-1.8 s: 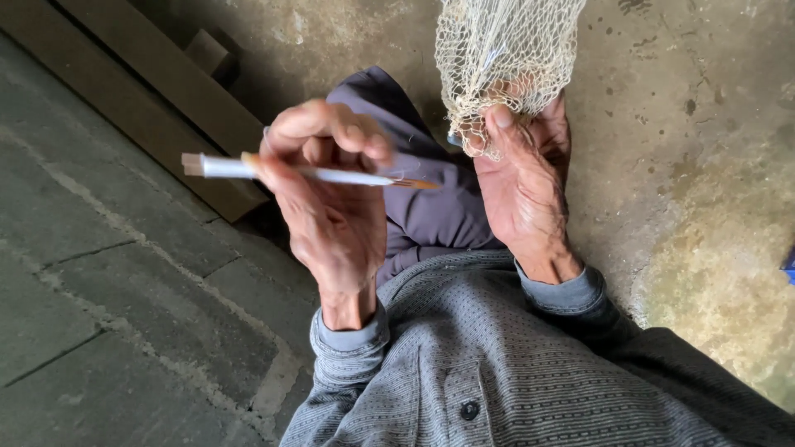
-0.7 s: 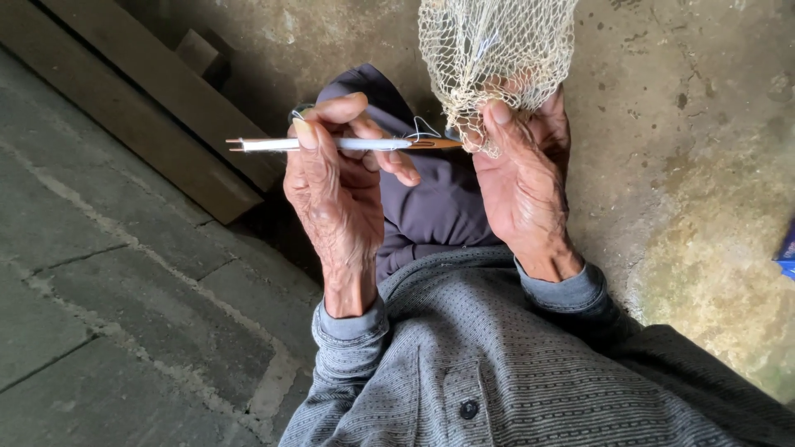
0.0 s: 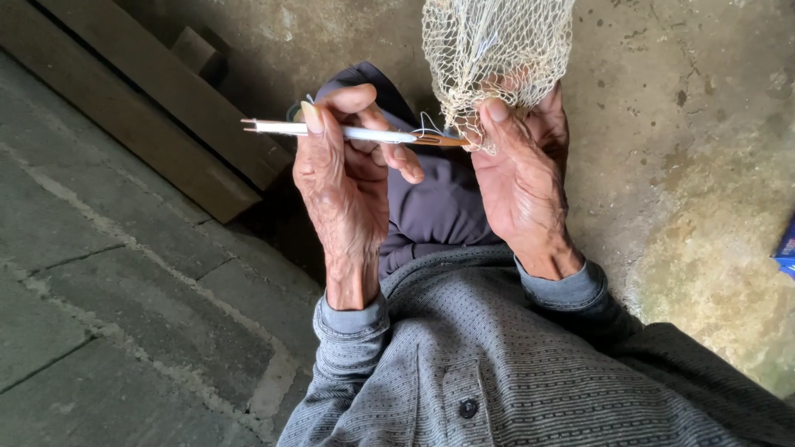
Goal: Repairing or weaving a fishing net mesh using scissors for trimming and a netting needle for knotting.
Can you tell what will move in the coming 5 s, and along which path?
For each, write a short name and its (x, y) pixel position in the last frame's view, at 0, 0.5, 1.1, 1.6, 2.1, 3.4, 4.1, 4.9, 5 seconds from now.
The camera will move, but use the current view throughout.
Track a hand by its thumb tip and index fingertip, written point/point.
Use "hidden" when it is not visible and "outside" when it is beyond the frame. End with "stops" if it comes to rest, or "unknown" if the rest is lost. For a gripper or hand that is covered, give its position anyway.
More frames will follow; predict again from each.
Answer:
wooden netting needle with white twine: (355, 133) (381, 130) (461, 167) (456, 136) (523, 202) (383, 282) outside (120, 252) (198, 221)
white mesh fishing net: (496, 60) (493, 62) (489, 67) (506, 54) (505, 44) (520, 48) (509, 52) stops
left hand: (312, 117)/(371, 93) (347, 105)/(400, 93) (407, 152)/(413, 87) (464, 174)/(490, 155) (539, 228)/(575, 233) (342, 259)/(368, 251) (99, 63)/outside (110, 143)/(63, 72) (165, 176)/(164, 149)
right hand: (492, 114)/(530, 67) (488, 117)/(521, 80) (486, 132)/(521, 83) (509, 128)/(553, 78) (496, 101)/(552, 51) (502, 117)/(539, 86) (495, 116)/(531, 81) (494, 122)/(529, 100) (496, 122)/(531, 103)

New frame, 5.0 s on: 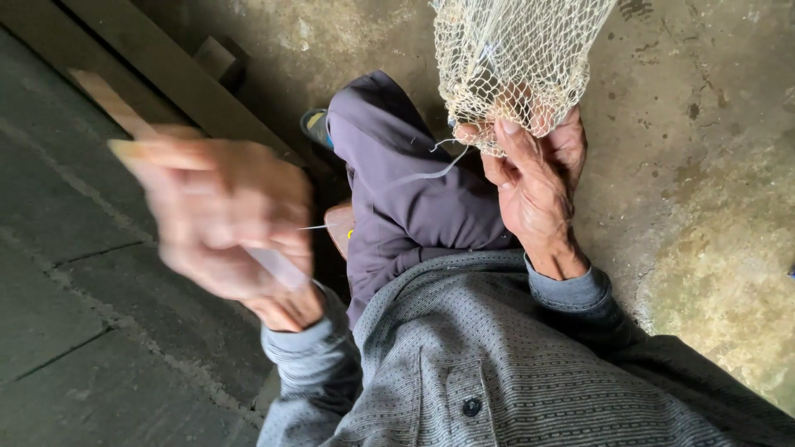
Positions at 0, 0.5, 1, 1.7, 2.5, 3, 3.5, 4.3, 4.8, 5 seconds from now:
wooden netting needle with white twine: (217, 211) (396, 182) (379, 172) (394, 134) (422, 189) (448, 222) (427, 238) (462, 257) (408, 201) (390, 181)
left hand: (189, 170)/(191, 143) (453, 177)/(451, 157) (431, 166)/(437, 168) (456, 133)/(464, 133) (468, 173)/(451, 170) (508, 220)/(459, 214) (498, 235)/(446, 239) (506, 268)/(471, 256) (452, 187)/(451, 165) (433, 157)/(431, 130)
right hand: (502, 129)/(536, 111) (504, 125)/(535, 90) (503, 129)/(542, 86) (506, 137)/(552, 95) (503, 140)/(549, 96) (505, 145)/(542, 102) (492, 141)/(531, 92) (497, 131)/(527, 96) stops

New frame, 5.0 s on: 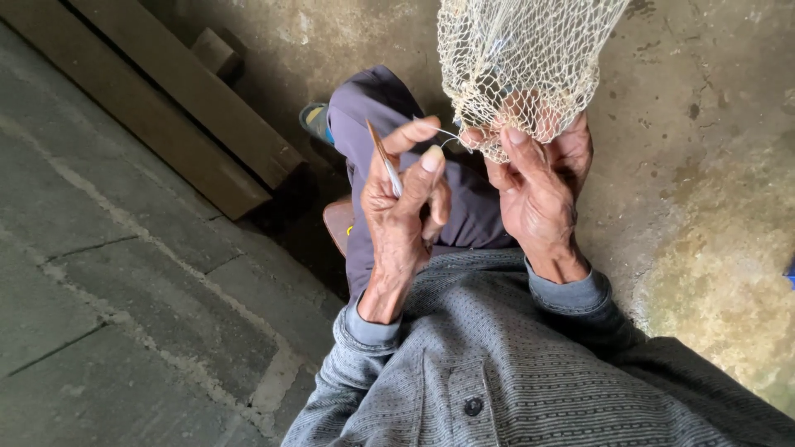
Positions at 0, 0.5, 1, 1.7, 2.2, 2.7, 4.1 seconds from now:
wooden netting needle with white twine: (393, 179) (397, 183) (426, 193) (432, 184) (429, 177) (389, 195) (358, 242)
left hand: (437, 155)/(435, 127) (459, 160)/(463, 136) (471, 167)/(473, 149) (476, 161)/(478, 150) (481, 155)/(475, 154) (452, 171)/(443, 142) (429, 250)/(431, 251)
right hand: (507, 131)/(538, 95) (505, 132)/(537, 90) (511, 132)/(538, 90) (497, 142)/(551, 78) (493, 141)/(565, 74) (494, 133)/(560, 81) (497, 135)/(557, 86)

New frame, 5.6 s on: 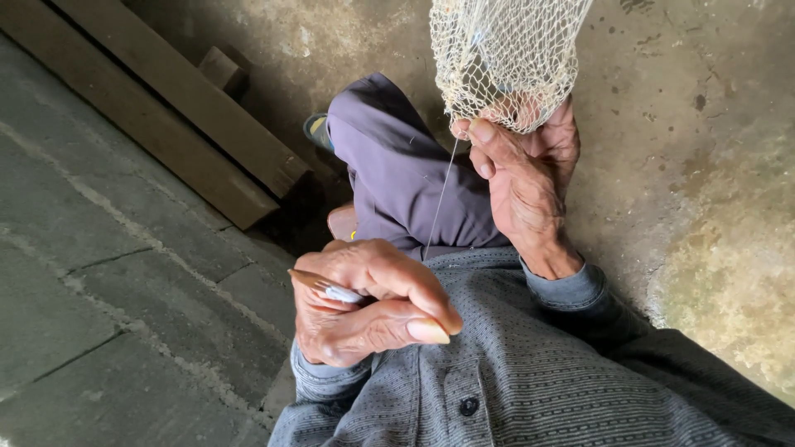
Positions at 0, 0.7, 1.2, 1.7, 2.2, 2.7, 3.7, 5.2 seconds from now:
wooden netting needle with white twine: (338, 293) (405, 224) (409, 181) (420, 150) (420, 152) (431, 149) (439, 144) (478, 148)
left hand: (443, 322)/(446, 312) (401, 236)/(425, 233) (413, 197)/(419, 177) (405, 165)/(414, 139) (409, 170)/(415, 143) (415, 168)/(420, 143) (428, 155)/(431, 145) (526, 169)/(534, 156)
right hand: (480, 130)/(526, 94) (481, 130)/(525, 92) (483, 128)/(522, 93) (484, 132)/(521, 94) (483, 135)/(520, 96) (484, 136)/(526, 91) (484, 137)/(528, 95) (539, 164)/(564, 158)

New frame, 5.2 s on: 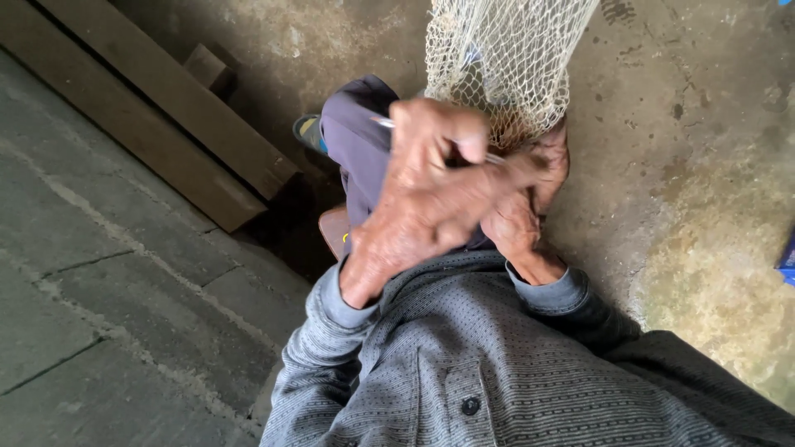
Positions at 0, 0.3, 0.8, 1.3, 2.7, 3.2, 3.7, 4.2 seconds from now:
wooden netting needle with white twine: (478, 153) (508, 185) (493, 154) hidden (476, 146) (451, 250) (477, 208) (436, 159)
white mesh fishing net: (502, 67) (499, 61) (482, 50) (507, 55) (498, 66) (500, 66) (506, 70) (510, 71)
left hand: (526, 174)/(534, 161) (576, 219)/(554, 211) (486, 158)/(499, 125) (477, 138)/(509, 121) (416, 215)/(439, 182) (367, 241)/(380, 222) (463, 225)/(487, 186) (435, 172)/(436, 152)
right hand: (528, 170)/(552, 164) (570, 167)/(596, 150) (512, 114)/(511, 79) (467, 130)/(525, 91) (460, 136)/(522, 88) (464, 120)/(508, 85) (474, 131)/(511, 97) (483, 135)/(515, 108)

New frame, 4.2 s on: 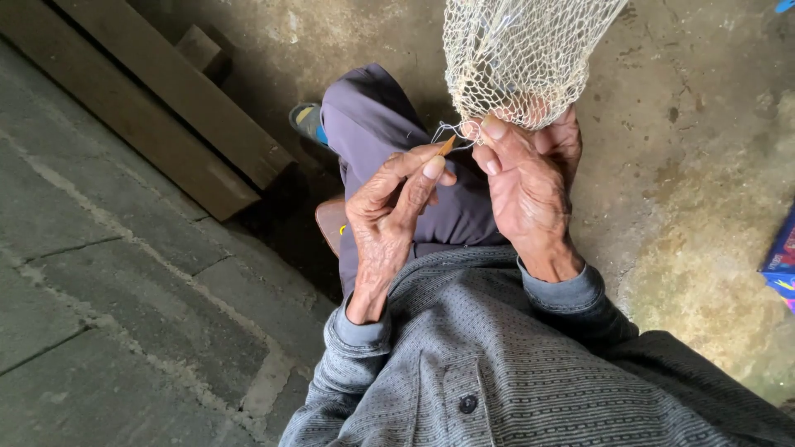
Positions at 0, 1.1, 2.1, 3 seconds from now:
wooden netting needle with white twine: (443, 150) (455, 153) (460, 168) (371, 275)
left hand: (442, 164)/(443, 143) (452, 164)/(440, 145) (468, 201)/(469, 185) (354, 337)/(344, 329)
right hand: (490, 128)/(523, 102) (481, 127)/(518, 97) (482, 128)/(527, 91) (480, 128)/(534, 87)

